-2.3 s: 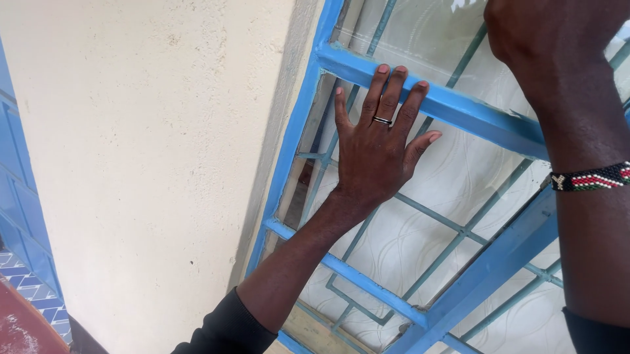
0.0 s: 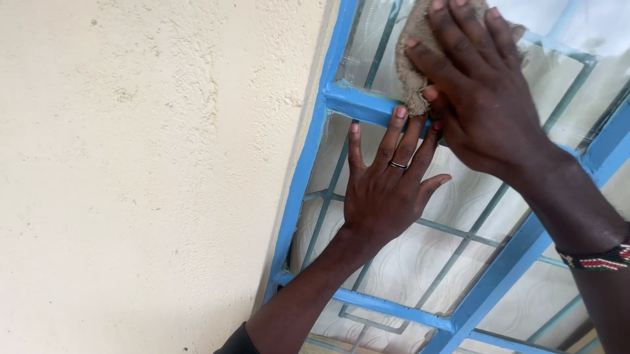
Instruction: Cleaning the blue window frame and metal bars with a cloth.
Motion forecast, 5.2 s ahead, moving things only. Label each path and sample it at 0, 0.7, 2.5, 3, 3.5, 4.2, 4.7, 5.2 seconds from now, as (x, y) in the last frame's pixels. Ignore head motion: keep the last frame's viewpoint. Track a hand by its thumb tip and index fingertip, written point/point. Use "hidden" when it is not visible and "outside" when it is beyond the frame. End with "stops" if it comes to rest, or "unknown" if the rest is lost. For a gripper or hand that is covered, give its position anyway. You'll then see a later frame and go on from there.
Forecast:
beige cleaning cloth: (448, 44) (480, 10) (391, 75) hidden hidden (459, 83) (493, 165) (416, 291)
left hand: (447, 177)/(437, 126) (441, 174)/(437, 125) (448, 175)/(409, 128) (439, 170)/(422, 119) (435, 168)/(420, 119) (437, 169)/(421, 126) (405, 160)/(422, 132) (403, 165)/(417, 140)
right hand: (422, 88)/(411, 42) (493, 4)/(497, 5) (390, 93)/(404, 57) unknown

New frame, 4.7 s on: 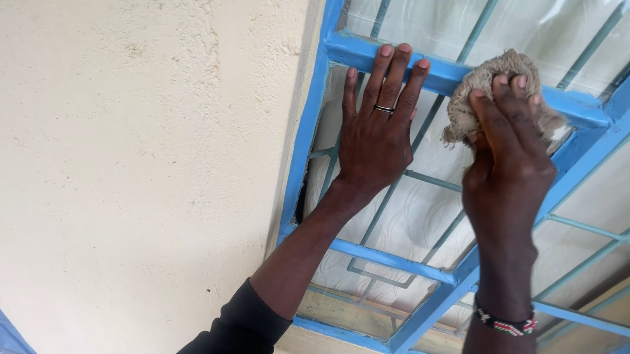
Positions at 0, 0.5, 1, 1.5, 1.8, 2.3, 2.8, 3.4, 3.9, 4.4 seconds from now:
beige cleaning cloth: (497, 100) (417, 241) (443, 237) (422, 246) (411, 247) (405, 172) (372, 182) (360, 201) (446, 224) (446, 239)
left hand: (406, 106)/(420, 69) (404, 112)/(415, 79) (397, 161)/(387, 127) (375, 276)/(364, 248) (374, 289)/(365, 256) (363, 287)/(363, 253) (365, 286)/(363, 257) (364, 284)/(353, 253) (359, 283)/(359, 255) (356, 284)/(358, 257)
right hand: (479, 130)/(469, 94) (401, 259)/(407, 229) (426, 256)/(435, 226) (405, 266)/(409, 237) (399, 266)/(396, 238) (387, 190)/(394, 163) (346, 209)/(350, 179) (343, 218)/(339, 191) (422, 232)/(442, 210) (423, 249)/(443, 227)

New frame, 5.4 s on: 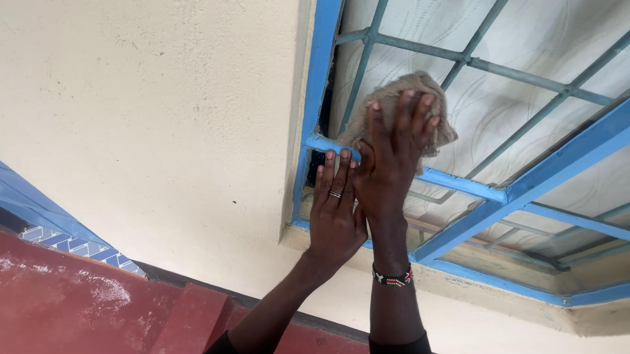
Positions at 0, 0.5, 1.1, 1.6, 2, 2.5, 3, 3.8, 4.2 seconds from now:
beige cleaning cloth: (404, 116) (425, 69) (440, 82) (510, 36) (479, 95) (390, 122) (409, 92) (465, 81) (375, 90)
left hand: (372, 200)/(352, 162) (364, 184)/(349, 143) (380, 195)/(370, 154) (383, 201)/(378, 156) (377, 203)/(381, 161) (372, 199)/(367, 158) (370, 201)/(364, 156) (373, 199)/(373, 157) (369, 195)/(365, 167)
right hand: (366, 133)/(385, 100) (401, 101)/(404, 63) (407, 109)/(411, 80) (465, 79)/(475, 31) (461, 116)/(437, 100) (393, 139)/(354, 128) (395, 121)/(373, 102) (407, 97)/(414, 69) (346, 130)/(333, 86)

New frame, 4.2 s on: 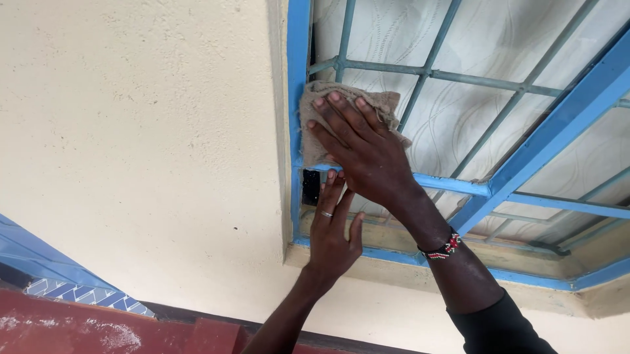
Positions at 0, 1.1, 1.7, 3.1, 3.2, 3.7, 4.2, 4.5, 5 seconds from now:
beige cleaning cloth: (349, 120) (473, 179) (502, 78) (411, 125) (458, 109) (379, 104) (411, 37) (356, 130) (404, 55)
left hand: (356, 212)/(350, 187) (384, 207)/(371, 177) (376, 206)/(363, 177) (361, 205)/(356, 175) stops
right hand: (328, 156)/(313, 119) (437, 188)/(477, 159) (452, 89)/(497, 47) (375, 145)/(394, 104) (413, 129)/(447, 88) (325, 126)/(360, 84) (401, 73)/(374, 25) (342, 156)/(316, 139) (383, 78)/(360, 49)

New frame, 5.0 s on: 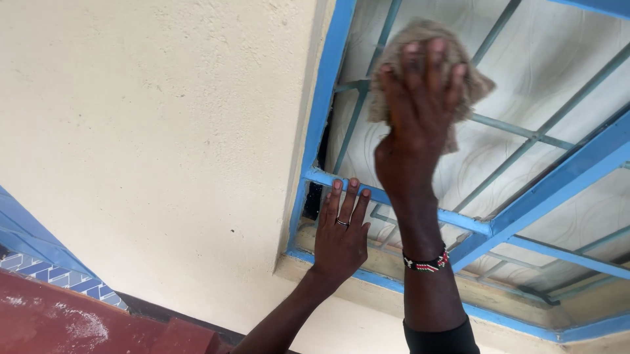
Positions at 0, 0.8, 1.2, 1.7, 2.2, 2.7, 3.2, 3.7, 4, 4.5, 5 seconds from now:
beige cleaning cloth: (425, 79) (436, 103) (475, 87) (427, 82) (439, 87) (420, 110) (425, 120) (446, 93) (484, 135) (384, 152) (376, 162)
left hand: (366, 222)/(365, 190) (376, 224)/(374, 192) (371, 222)/(371, 188) (364, 222)/(367, 189) (365, 225)/(367, 192) (364, 225)/(367, 192) (368, 229)/(370, 194) (368, 229)/(368, 193) (370, 229)/(363, 195) (367, 229)/(363, 192) (367, 231)/(362, 205)
right hand: (403, 98)/(384, 69) (395, 123)/(418, 80) (406, 99)/(485, 59) (360, 104)/(421, 52) (366, 98)/(450, 50) (374, 126)/(402, 82) (402, 148)/(384, 101) (394, 104)/(437, 62) (427, 155)/(460, 113) (384, 164)/(354, 141) (378, 171)/(350, 160)

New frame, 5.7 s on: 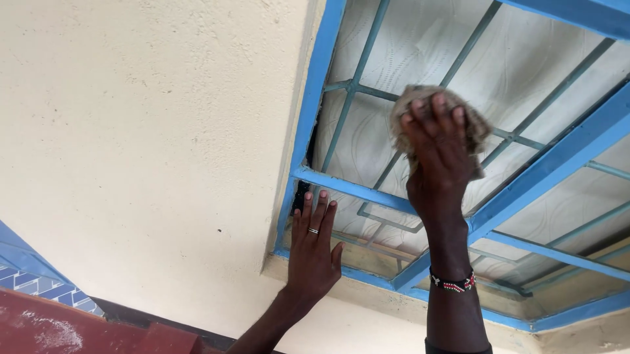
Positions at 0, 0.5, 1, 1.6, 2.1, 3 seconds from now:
beige cleaning cloth: (440, 126) (421, 151) (356, 209) (409, 242) (367, 236) (311, 248)
left hand: (342, 242)/(332, 203) (338, 251)/(330, 204) (329, 254)/(324, 217) (327, 255)/(321, 229) (339, 238)/(337, 214) (302, 251)/(294, 220)
right hand: (407, 140)/(393, 121) (391, 162)/(376, 148) (351, 216)/(330, 198) (422, 241)/(435, 227) (356, 235)/(367, 223) (299, 261)/(297, 246)

